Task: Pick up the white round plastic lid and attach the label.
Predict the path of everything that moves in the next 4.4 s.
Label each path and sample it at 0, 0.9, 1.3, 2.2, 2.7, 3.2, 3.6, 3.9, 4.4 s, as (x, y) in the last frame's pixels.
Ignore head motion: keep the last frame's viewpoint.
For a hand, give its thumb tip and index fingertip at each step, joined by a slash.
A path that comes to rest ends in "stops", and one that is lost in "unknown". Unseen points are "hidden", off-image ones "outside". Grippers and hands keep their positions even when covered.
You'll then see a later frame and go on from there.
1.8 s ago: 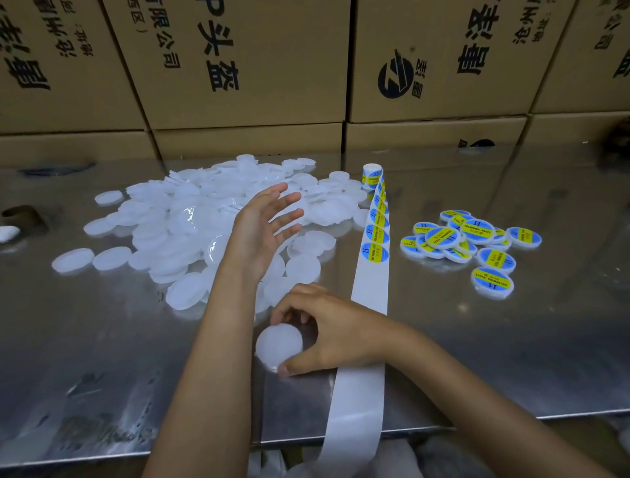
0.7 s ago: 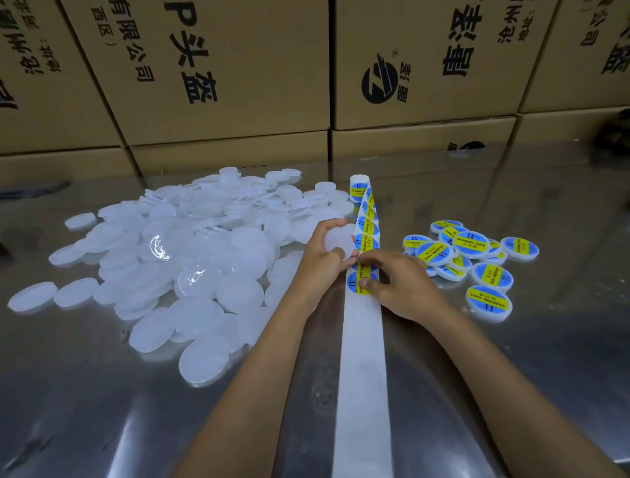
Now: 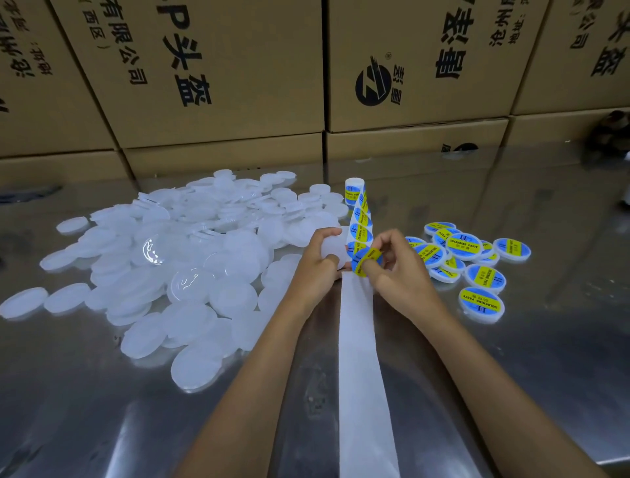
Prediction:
white round plastic lid: (337, 247) (358, 253) (355, 252) (360, 255) (355, 262) (360, 257) (357, 256) (377, 239) hidden
round blue and yellow label: (367, 261) (361, 252) (355, 252) (360, 255) (355, 262) (360, 257) (357, 256) (377, 238) hidden
long white label backing strip with roll: (357, 320) (370, 327) stops
left hand: (328, 260)/(342, 231) (354, 238)/(367, 228) (346, 243)/(361, 229) (361, 255)/(353, 238) (351, 241)/(349, 248) (364, 256)/(349, 246) (350, 235)/(334, 250) (359, 256)/(358, 228) (327, 264)/(339, 245)
right hand: (367, 263)/(372, 253) (356, 257)/(367, 240) (350, 257)/(378, 224) (375, 238)/(388, 265) (360, 247)/(385, 278) (374, 234)/(380, 271) (354, 247)/(385, 279) (381, 235)/(378, 267) (405, 247)/(397, 244)

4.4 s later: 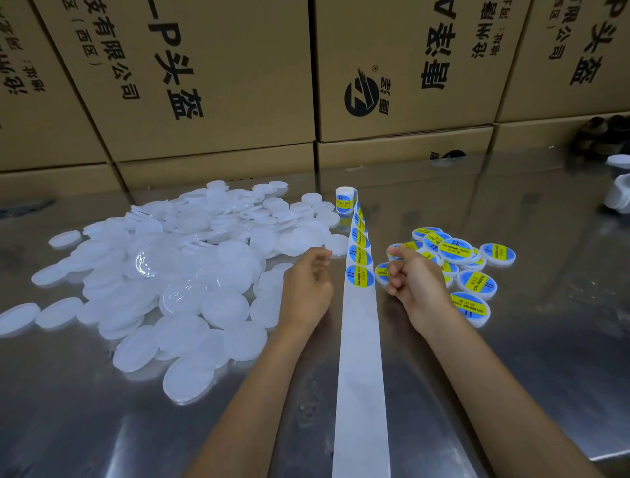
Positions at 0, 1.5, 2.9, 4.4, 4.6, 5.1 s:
white round plastic lid: hidden (317, 243) (352, 259) (341, 260) (340, 265) (351, 270)
round blue and yellow label: (359, 276) (341, 296) (354, 257) (341, 260) (341, 265) (351, 270)
long white label backing strip with roll: (360, 334) (337, 342) (356, 330) stops
left hand: (318, 272)/(329, 253) (315, 244)/(312, 245) (336, 256)/(357, 252) (342, 255)/(337, 239) (336, 247)/(337, 245) (359, 276)/(344, 256)
right hand: (393, 254)/(385, 252) (340, 287)/(346, 270) (347, 261)/(363, 245) (340, 261)/(339, 245) (334, 268)/(344, 256) (365, 247)/(358, 261)

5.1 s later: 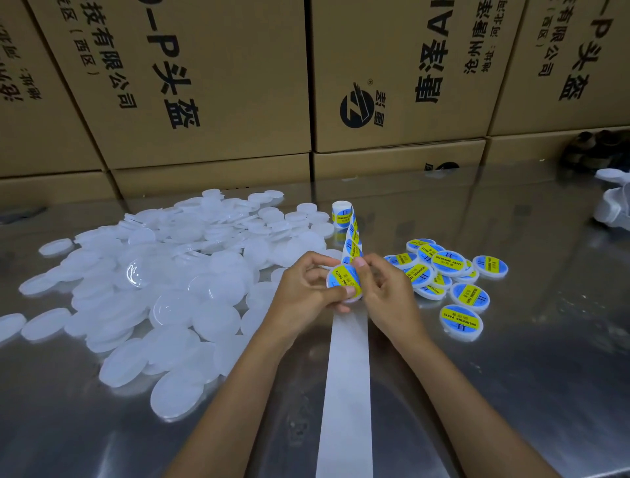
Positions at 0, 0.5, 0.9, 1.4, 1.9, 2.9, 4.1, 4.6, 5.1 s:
white round plastic lid: (345, 283) (335, 275) (347, 266) (398, 263) (381, 252) stops
white round plastic lid: hidden hidden hidden (330, 260) (327, 262) (321, 267) (320, 264) (347, 270) (348, 272)
round blue and yellow label: (345, 283) (335, 275) (347, 266) (398, 262) (381, 251) stops
round blue and yellow label: hidden hidden hidden (351, 289) (349, 287) (341, 308) (360, 265) (353, 268) (350, 270)
long white label backing strip with roll: (349, 344) (349, 344) (349, 344) (349, 344) (348, 339) (334, 352) (336, 341) (343, 342) (343, 342)
left hand: (352, 289)/(338, 268) (326, 255)/(314, 267) (334, 280)/(335, 251) (296, 273)/(307, 258) (330, 251)/(328, 236) (317, 257)/(314, 255) (314, 267)/(323, 256) (331, 270)/(354, 266) (332, 268)/(357, 263)
right hand: (359, 260)/(351, 274) (334, 275)/(343, 266) (357, 266)/(351, 248) (411, 262)/(423, 245) (359, 285)/(349, 268) (339, 298)/(337, 279) (355, 271)/(364, 259) (344, 270)/(359, 260) (340, 272)/(356, 263)

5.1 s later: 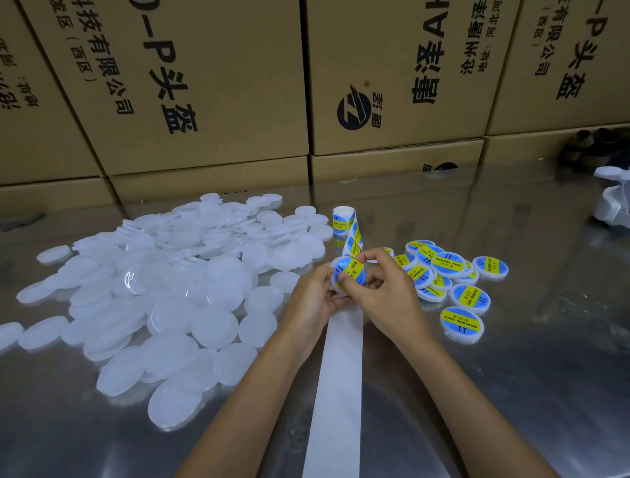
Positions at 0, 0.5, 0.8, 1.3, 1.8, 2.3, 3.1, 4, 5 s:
white round plastic lid: (346, 275) (350, 273) (354, 274) (343, 269) (345, 282) (338, 270) (376, 257) (420, 256) (420, 256)
round blue and yellow label: (348, 273) (350, 272) (354, 274) (343, 269) (345, 282) (338, 270) (376, 257) (420, 255) (420, 255)
round blue and yellow label: hidden hidden hidden hidden hidden hidden (350, 285) (350, 285) (337, 316)
long white label backing strip with roll: (343, 346) (343, 346) (343, 346) (343, 346) (343, 346) (343, 346) (343, 346) (343, 346) (329, 359)
left hand: (330, 271)/(355, 266) (334, 268)/(357, 264) (343, 277)/(361, 266) (341, 270)/(332, 259) (339, 263)/(326, 272) (344, 267)/(340, 248) (342, 275)/(336, 248) (290, 286)/(295, 281) (312, 265)/(313, 260)
right hand: (338, 276)/(355, 266) (341, 268)/(366, 292) (368, 258)/(377, 293) (347, 265)/(350, 290) (356, 263)/(357, 299) (347, 261)/(352, 299) (381, 260)/(367, 282) (359, 275)/(351, 274) (340, 309)/(339, 288)

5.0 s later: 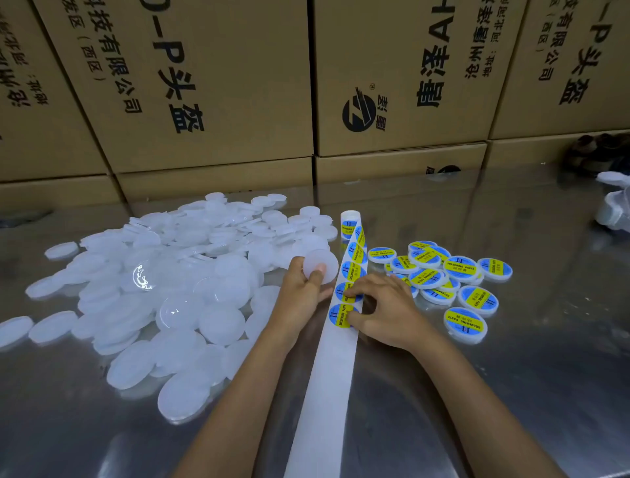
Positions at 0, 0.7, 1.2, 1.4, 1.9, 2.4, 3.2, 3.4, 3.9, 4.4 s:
white round plastic lid: (321, 266) (328, 271) (330, 273) (342, 269) (354, 273) (354, 274) (354, 278) (352, 279) (344, 276) (347, 283)
round blue and yellow label: (343, 314) (344, 313) (363, 273) (362, 272) (361, 272) (357, 273) (354, 278) (352, 279) (344, 276) (347, 283)
long white label backing strip with roll: (335, 357) (345, 356) (344, 351) (357, 351) stops
left hand: (319, 264)/(319, 260) (324, 270)/(330, 267) (323, 276)/(333, 270) (339, 273)/(351, 271) (344, 273)/(358, 268) (341, 274)/(355, 268) (353, 286)/(352, 252) (355, 284)/(350, 258) (341, 264)/(339, 256) (353, 287)/(352, 261)
right hand: (345, 308)/(344, 288) (342, 304)/(344, 298) (361, 275)/(367, 264) (357, 275)/(366, 261) (354, 274)/(364, 260) (350, 276)/(367, 258) (370, 263)/(377, 284) (374, 260)/(367, 276) (342, 277)/(350, 264) (365, 267)/(350, 267)

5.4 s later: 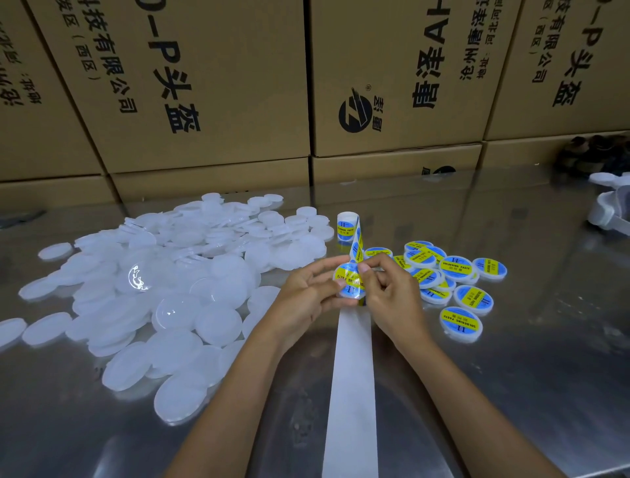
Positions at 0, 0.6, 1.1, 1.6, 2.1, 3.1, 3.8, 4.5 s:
white round plastic lid: (351, 280) (346, 269) (413, 264) (403, 265) (403, 265) (403, 265) hidden hidden
white round plastic lid: hidden hidden hidden (266, 299) (275, 287) (320, 270) (316, 267) (337, 270)
round blue and yellow label: (351, 280) (346, 269) (413, 263) (403, 264) (403, 264) (403, 264) hidden hidden
round blue and yellow label: hidden hidden (357, 293) (355, 292) (354, 291) (346, 308) (365, 271) (357, 268)
long white label backing strip with roll: (353, 351) (353, 351) (353, 351) (355, 350) (353, 351) (346, 356) (338, 342) (358, 349)
left hand: (345, 280)/(352, 260) (325, 256)/(334, 249) (289, 274)/(302, 263) (249, 270)/(264, 265) (289, 299)/(272, 284) (318, 261)/(320, 260) (314, 263)/(322, 267) (328, 267)/(346, 263)
right hand: (362, 264)/(360, 273) (357, 269)/(356, 259) (432, 264)/(434, 251) (372, 276)/(363, 273) (362, 289)/(358, 273) (345, 306)/(343, 287) (369, 266)/(378, 263) (348, 272)/(370, 261)

